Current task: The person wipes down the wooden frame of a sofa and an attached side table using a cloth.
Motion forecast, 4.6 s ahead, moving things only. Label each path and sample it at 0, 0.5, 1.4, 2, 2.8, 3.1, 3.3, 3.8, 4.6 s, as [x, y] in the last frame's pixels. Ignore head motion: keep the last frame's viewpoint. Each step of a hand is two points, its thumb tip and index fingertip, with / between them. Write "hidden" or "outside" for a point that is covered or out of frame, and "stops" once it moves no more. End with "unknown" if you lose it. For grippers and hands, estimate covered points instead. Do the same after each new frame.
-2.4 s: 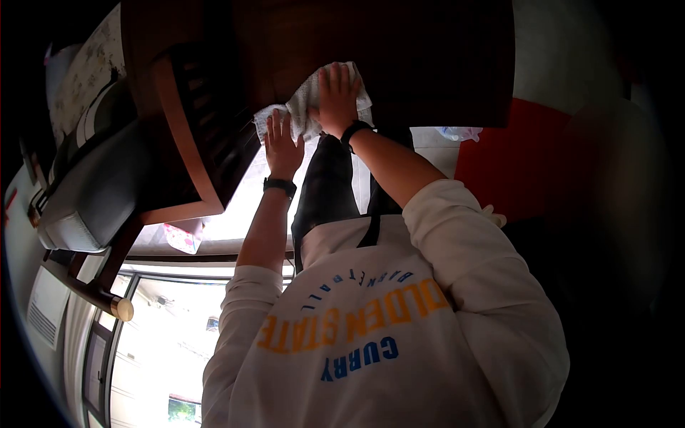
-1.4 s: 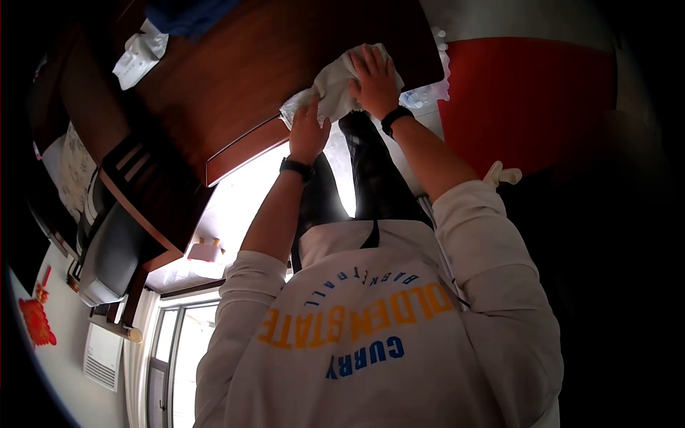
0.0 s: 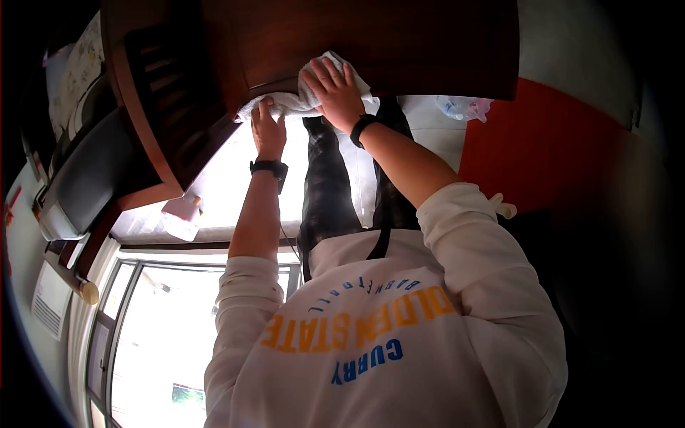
white cleaning cloth: [304, 94] [372, 87] [391, 82] [277, 94] [290, 92] [239, 119] [180, 175] [159, 198] [140, 135]
left hand: [282, 114]/[272, 98] [341, 113]/[337, 92] [354, 110]/[351, 84] [270, 123]/[245, 106] [285, 119]/[281, 98] [243, 160]/[234, 149] [192, 208]/[181, 200] [164, 225]/[153, 218] [161, 173]/[148, 161]
right hand: [316, 105]/[304, 72] [380, 99]/[378, 63] [407, 95]/[422, 52] [287, 103]/[294, 58] [308, 83]/[289, 63] [262, 98]/[238, 77] [194, 157]/[163, 143] [172, 188]/[153, 166] [133, 112]/[118, 90]

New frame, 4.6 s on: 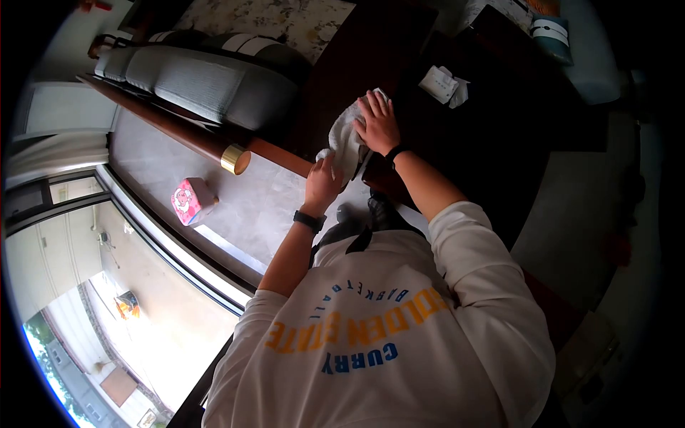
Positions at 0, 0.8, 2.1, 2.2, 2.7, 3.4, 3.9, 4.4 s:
white cleaning cloth: [347, 135] [367, 114] [317, 194] [314, 197] [312, 182] [351, 149] [372, 116] [373, 118]
left hand: [338, 168]/[333, 151] [365, 144]/[359, 126] [294, 213]/[295, 201] [293, 213]/[293, 201] [291, 188]/[286, 176] [336, 172]/[336, 160] [360, 150]/[361, 132] [362, 146]/[365, 132]
right hand: [354, 120]/[360, 98] [372, 89]/[386, 75] [332, 186]/[342, 167] [336, 189]/[338, 172] [332, 187]/[337, 169] [354, 128]/[379, 110] [374, 93]/[399, 82] [383, 101]/[391, 90]

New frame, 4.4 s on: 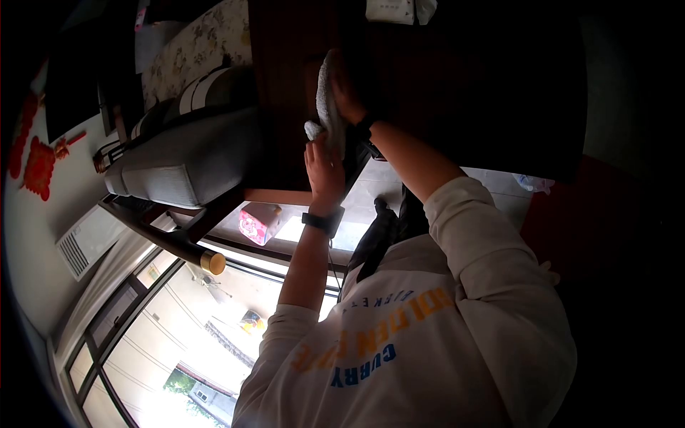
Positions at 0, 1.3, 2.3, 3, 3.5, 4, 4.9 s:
white cleaning cloth: [327, 107] [309, 212] [316, 183] [328, 192] [248, 238] [205, 238] [269, 225]
left hand: [332, 149]/[325, 132] [296, 229]/[289, 223] [305, 204]/[306, 191] [321, 208]/[324, 199] [235, 236]/[229, 234] [189, 229]/[182, 225] [250, 227]/[247, 222]
right hand: [328, 78]/[332, 56] [321, 196]/[320, 182] [323, 199]/[308, 190] [335, 203]/[326, 198] [267, 238]/[256, 237] [232, 249]/[228, 250] [299, 225]/[296, 223]

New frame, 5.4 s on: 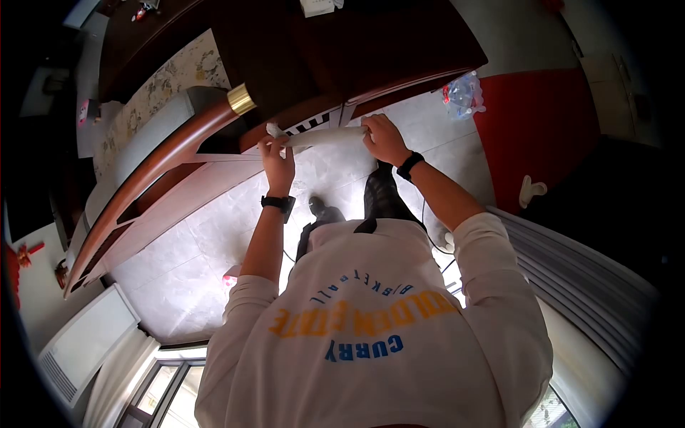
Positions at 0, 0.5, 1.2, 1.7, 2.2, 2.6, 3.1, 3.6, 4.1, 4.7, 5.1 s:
white cleaning cloth: [323, 137] [382, 97] [388, 83] [389, 84] [408, 78] [441, 68] [462, 61] [467, 58] [446, 61] [404, 74] [420, 63]
left hand: [287, 147]/[287, 138] [352, 115]/[352, 109] [373, 94]/[361, 78] [377, 92]/[368, 77] [401, 85]/[396, 67] [434, 73]/[433, 59] [457, 68]/[457, 54] [466, 67]/[465, 53] [444, 75]/[438, 59] [398, 89]/[382, 72] [418, 81]/[401, 64]
right hand: [367, 133]/[365, 124] [412, 91]/[410, 86] [406, 84]/[411, 74] [405, 78]/[420, 84] [422, 71]/[434, 80] [451, 61]/[464, 70] [469, 57]/[485, 66] [469, 55]/[478, 49] [446, 60]/[450, 47] [410, 81]/[402, 64] [424, 60]/[422, 44]

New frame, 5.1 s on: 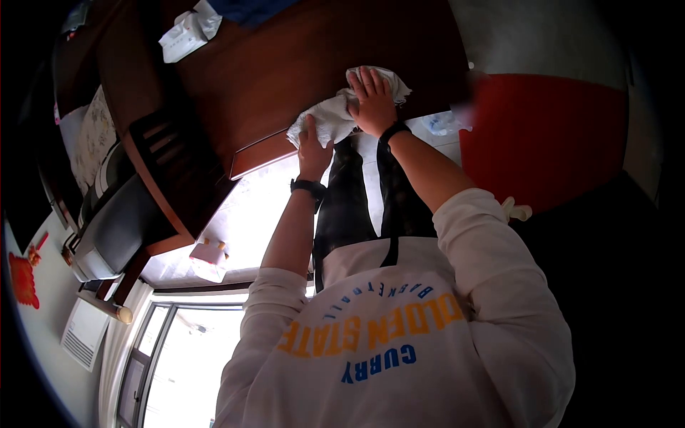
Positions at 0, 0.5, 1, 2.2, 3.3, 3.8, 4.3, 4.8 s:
white cleaning cloth: [339, 111] [405, 52] [398, 37] [270, 97] [273, 87] [368, 42] [353, 62] [285, 119]
left hand: [331, 142]/[308, 114] [398, 82]/[371, 53] [387, 67]/[362, 41] [277, 133]/[250, 119] [274, 117]/[252, 98] [363, 82]/[353, 58] [352, 94]/[338, 72] [287, 149]/[268, 137]
right hand: [348, 104]/[350, 75] [423, 34]/[449, 17] [406, 14]/outside [270, 75]/[273, 43] [276, 80]/[269, 50] [380, 27]/[393, 2] [367, 47]/[384, 20] [293, 100]/[292, 68]

